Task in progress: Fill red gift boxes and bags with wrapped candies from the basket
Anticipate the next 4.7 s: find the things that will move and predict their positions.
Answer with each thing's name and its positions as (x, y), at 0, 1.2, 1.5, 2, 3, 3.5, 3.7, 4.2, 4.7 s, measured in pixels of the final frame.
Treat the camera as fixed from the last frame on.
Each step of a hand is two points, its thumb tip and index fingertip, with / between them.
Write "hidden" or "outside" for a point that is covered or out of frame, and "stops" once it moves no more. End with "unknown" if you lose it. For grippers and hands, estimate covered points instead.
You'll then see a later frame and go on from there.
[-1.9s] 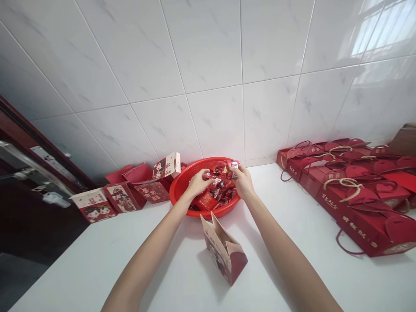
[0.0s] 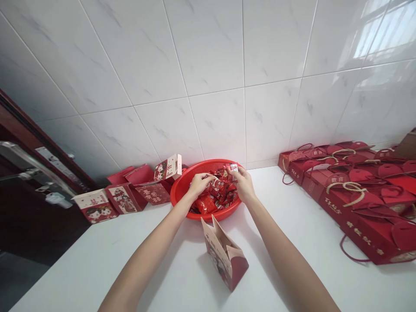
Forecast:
handful of red and white wrapped candies: (232, 172) (228, 173) (229, 171) (233, 168) (232, 169) (229, 166) (229, 166) (225, 168) (211, 195)
orange-red candy packet: hidden hidden hidden hidden (225, 182) (211, 190) (204, 213) (204, 215) hidden
left hand: (215, 176)/(215, 179) (224, 179)/(222, 174) (221, 176)/(220, 170) (216, 196)/(226, 187) (222, 184)/(223, 187) (209, 188)/(210, 186) (206, 214)/(209, 213) (212, 216)/(213, 211) (214, 214)/(213, 218)
right hand: (229, 171)/(230, 169) (224, 170)/(226, 169) (229, 167)/(231, 167) (236, 164)/(238, 166) (235, 165)/(236, 165) (232, 164)/(235, 164) (232, 163)/(234, 162) (227, 164)/(229, 164) (219, 198)/(213, 182)

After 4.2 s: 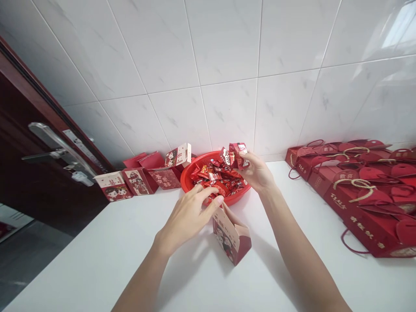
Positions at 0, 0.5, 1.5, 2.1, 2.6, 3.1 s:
cream and red gift box with cartoon couple: (231, 234) (223, 232) (219, 224) (219, 224) (221, 224) (227, 222)
handful of red and white wrapped candies: (235, 156) (222, 178) (214, 189) (209, 197) hidden hidden
left hand: (221, 198)/(222, 195) (223, 197)/(222, 201) (214, 214)/(214, 197) (215, 218)/(212, 195) (215, 213)/(217, 201) (217, 212)/(212, 189)
right hand: (237, 153)/(239, 153) (230, 181)/(224, 167) (219, 199)/(214, 182) (210, 206)/(209, 199) (217, 192)/(213, 188) (237, 208)/(231, 191)

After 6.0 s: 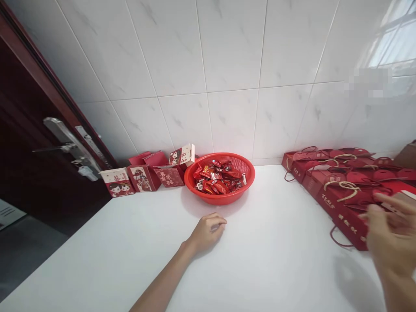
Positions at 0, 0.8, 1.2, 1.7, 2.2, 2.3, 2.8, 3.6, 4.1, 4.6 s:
cream and red gift box with cartoon couple: (406, 206) hidden hidden hidden (386, 202) stops
red gift bag with gold characters: (170, 176) (170, 176) (170, 176) (169, 180) (202, 212) (222, 222) (228, 228) stops
left hand: (224, 225)/(228, 228) (195, 212)/(201, 214) (153, 169)/(154, 162) (160, 164)/(157, 170) (199, 184)/(195, 190) (220, 195)/(218, 201) (209, 167)/(211, 167) (212, 168)/(212, 159) (203, 176)/(206, 172) (200, 165)/(203, 157)
right hand: (368, 202)/(376, 196) (260, 242)/(255, 245) (261, 240)/(255, 243) (260, 236)/(256, 240) (257, 231)/(253, 237) (258, 230)/(254, 236) (261, 222)/(258, 228) (261, 220)/(259, 225) (245, 181)/(242, 183) (233, 168)/(232, 170)

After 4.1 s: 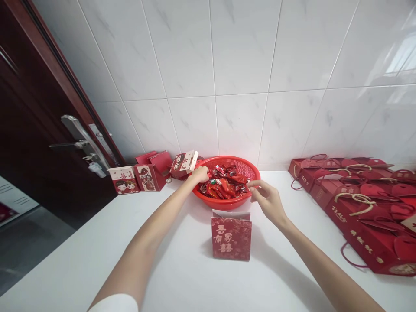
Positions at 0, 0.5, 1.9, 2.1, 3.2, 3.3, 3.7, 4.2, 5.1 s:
bunch of red wrapped candies: hidden hidden hidden (224, 161) (238, 169) (238, 170) (239, 172) (240, 171) (251, 168)
left hand: (207, 179)/(209, 175) (204, 167)/(208, 160) (219, 170)/(225, 168) (221, 160)/(224, 160) (234, 170)/(233, 166) (234, 172)/(234, 167) (233, 173)/(233, 168) (234, 174)/(234, 168) (232, 182)/(238, 170)
right hand: (250, 187)/(247, 189) (238, 173)/(237, 175) (238, 175)/(236, 175) (238, 175)/(237, 174) (239, 168)/(238, 170) (241, 167)/(238, 171) (242, 167)/(240, 172) (244, 166)/(241, 172) (258, 164)/(257, 166)

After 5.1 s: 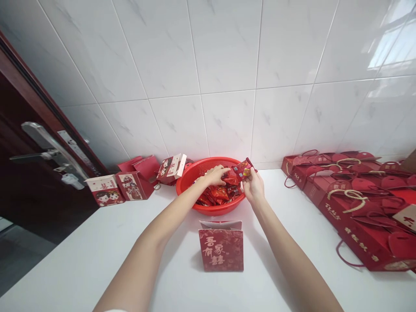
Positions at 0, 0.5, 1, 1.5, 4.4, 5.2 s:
left hand: (224, 184)/(231, 172) (213, 165)/(213, 170) (208, 166)/(207, 171) (207, 166)/(210, 164) unknown

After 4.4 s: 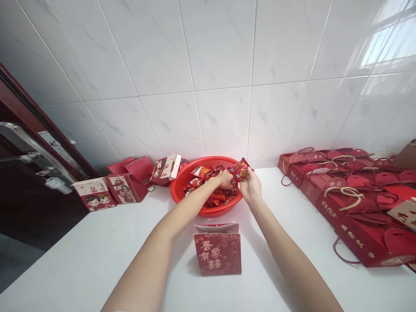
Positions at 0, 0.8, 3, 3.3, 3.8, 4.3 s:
right hand: (246, 165)/(245, 167) (246, 165)/(245, 167) (235, 170)/(239, 166) stops

